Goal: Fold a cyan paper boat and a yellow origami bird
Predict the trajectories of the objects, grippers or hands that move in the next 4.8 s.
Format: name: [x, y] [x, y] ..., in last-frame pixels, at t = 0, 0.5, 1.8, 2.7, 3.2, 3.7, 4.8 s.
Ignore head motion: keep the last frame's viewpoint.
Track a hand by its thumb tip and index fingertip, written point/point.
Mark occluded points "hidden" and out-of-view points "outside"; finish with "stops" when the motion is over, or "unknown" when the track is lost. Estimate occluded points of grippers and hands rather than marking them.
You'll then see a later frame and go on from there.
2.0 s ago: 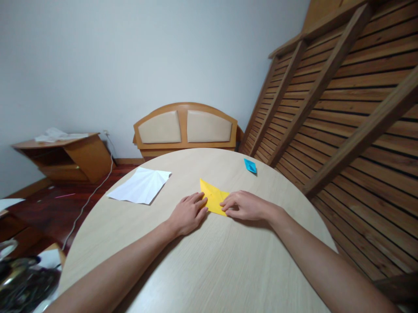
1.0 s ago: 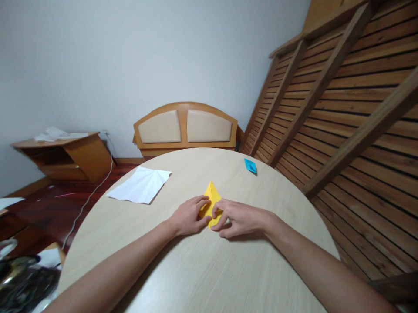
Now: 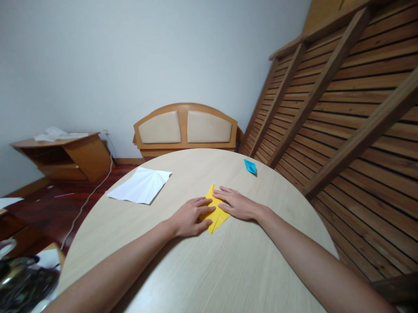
yellow origami paper: [215, 210] [217, 213] [208, 203] [207, 199] [208, 198] [210, 196] [210, 207]
left hand: [211, 222]/[217, 208] [211, 226]/[219, 212] [206, 221]/[208, 202] [207, 221]/[208, 202] [199, 199]/[197, 204] [197, 192]/[195, 195] [206, 215]/[212, 207]
right hand: [218, 206]/[211, 195] [217, 204]/[212, 191] [215, 217]/[209, 207] [214, 207]/[212, 209] [217, 196]/[215, 196] [219, 189]/[214, 186] [212, 208]/[206, 197]

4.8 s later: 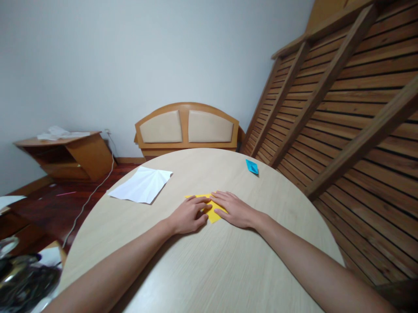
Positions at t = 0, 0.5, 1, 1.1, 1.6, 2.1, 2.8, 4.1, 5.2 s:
yellow origami paper: [212, 208] [210, 202] [210, 200] [210, 200] [208, 197] stops
left hand: [208, 216]/[214, 208] [205, 208]/[208, 205] [206, 213]/[207, 201] [207, 216]/[208, 201] [206, 214]/[207, 202] [206, 206]/[208, 197] [202, 204]/[205, 198] [205, 204]/[204, 206] [207, 206]/[204, 202]
right hand: [215, 209]/[208, 198] [208, 213]/[203, 192] [212, 210]/[210, 188] [212, 213]/[209, 192] [215, 206]/[212, 205] [216, 205]/[216, 205] [217, 200]/[220, 201] [219, 209]/[210, 210] [222, 214]/[212, 217]

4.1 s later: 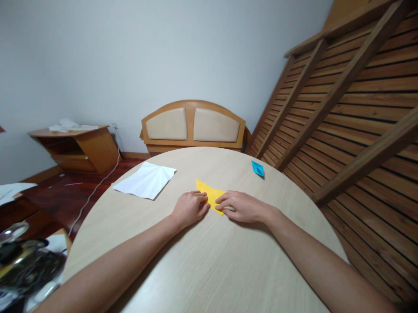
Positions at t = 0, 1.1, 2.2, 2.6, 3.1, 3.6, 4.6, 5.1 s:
yellow origami paper: [212, 197] [211, 196] [215, 200] [216, 202] stops
left hand: [209, 205]/[208, 207] [211, 206]/[208, 202] [216, 218]/[212, 202] [216, 214]/[214, 204] [216, 221]/[217, 201] [213, 209]/[218, 201] [215, 221]/[216, 197] [214, 220]/[219, 203]
right hand: [224, 211]/[214, 211] [226, 216]/[216, 219] [232, 204]/[219, 202] [232, 204]/[220, 205] [233, 206]/[219, 206] [229, 207]/[219, 209] [220, 205]/[214, 190] [219, 203]/[215, 192]

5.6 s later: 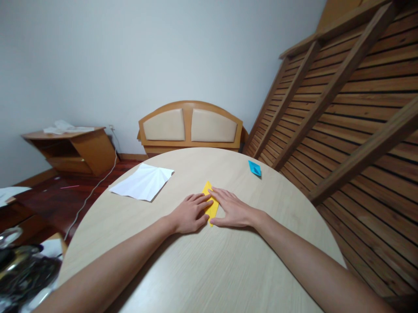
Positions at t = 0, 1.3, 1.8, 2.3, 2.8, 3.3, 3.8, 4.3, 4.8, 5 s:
right hand: [211, 222]/[208, 192] [214, 196]/[214, 185] [215, 196]/[220, 182] [219, 196]/[218, 188] [212, 204]/[210, 201] [209, 205]/[209, 196] [212, 205]/[210, 196] [219, 204]/[214, 199] [220, 201]/[217, 200] [220, 198]/[220, 199]

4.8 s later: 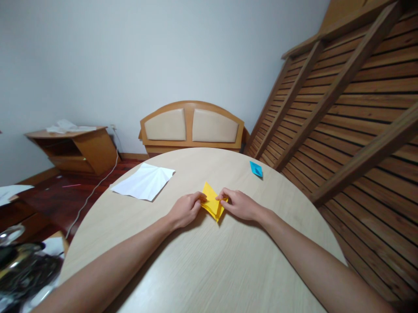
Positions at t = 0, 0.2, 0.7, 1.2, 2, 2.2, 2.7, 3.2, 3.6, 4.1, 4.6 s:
yellow origami paper: [212, 203] [213, 203] [214, 205] [214, 207] [213, 207] [213, 209] [213, 210] [214, 212] [215, 213] [215, 216] [214, 220]
right hand: [222, 202]/[219, 201] [222, 199]/[221, 200] [223, 196]/[223, 196] [220, 198]/[219, 196] [219, 195]/[221, 198] [218, 195]/[220, 198] [217, 197]/[219, 200] [218, 198]/[218, 198] [218, 201]/[219, 198] [215, 197]/[216, 198] [214, 200]/[210, 199]

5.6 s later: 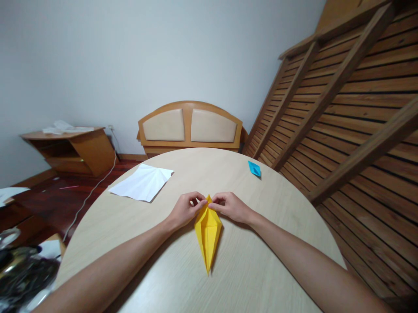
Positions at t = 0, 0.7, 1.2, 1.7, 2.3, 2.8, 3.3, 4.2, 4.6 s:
yellow origami paper: [208, 230] [209, 228] [204, 217] [206, 218] [209, 219] [209, 220] [207, 216] [208, 212] [208, 210]
left hand: [208, 201]/[207, 205] [204, 198]/[204, 201] [199, 191]/[199, 194] [200, 191]/[199, 194] [203, 192]/[202, 194] [202, 190]/[201, 196] [197, 189]/[197, 192] [201, 202]/[200, 189] [200, 200]/[200, 188]
right hand: [208, 206]/[208, 209] [207, 206]/[206, 200] [209, 206]/[208, 199] [210, 207]/[205, 200] [209, 205]/[208, 207] [208, 206]/[209, 208] [211, 206]/[207, 200] [215, 206]/[211, 198] [214, 215]/[212, 202]

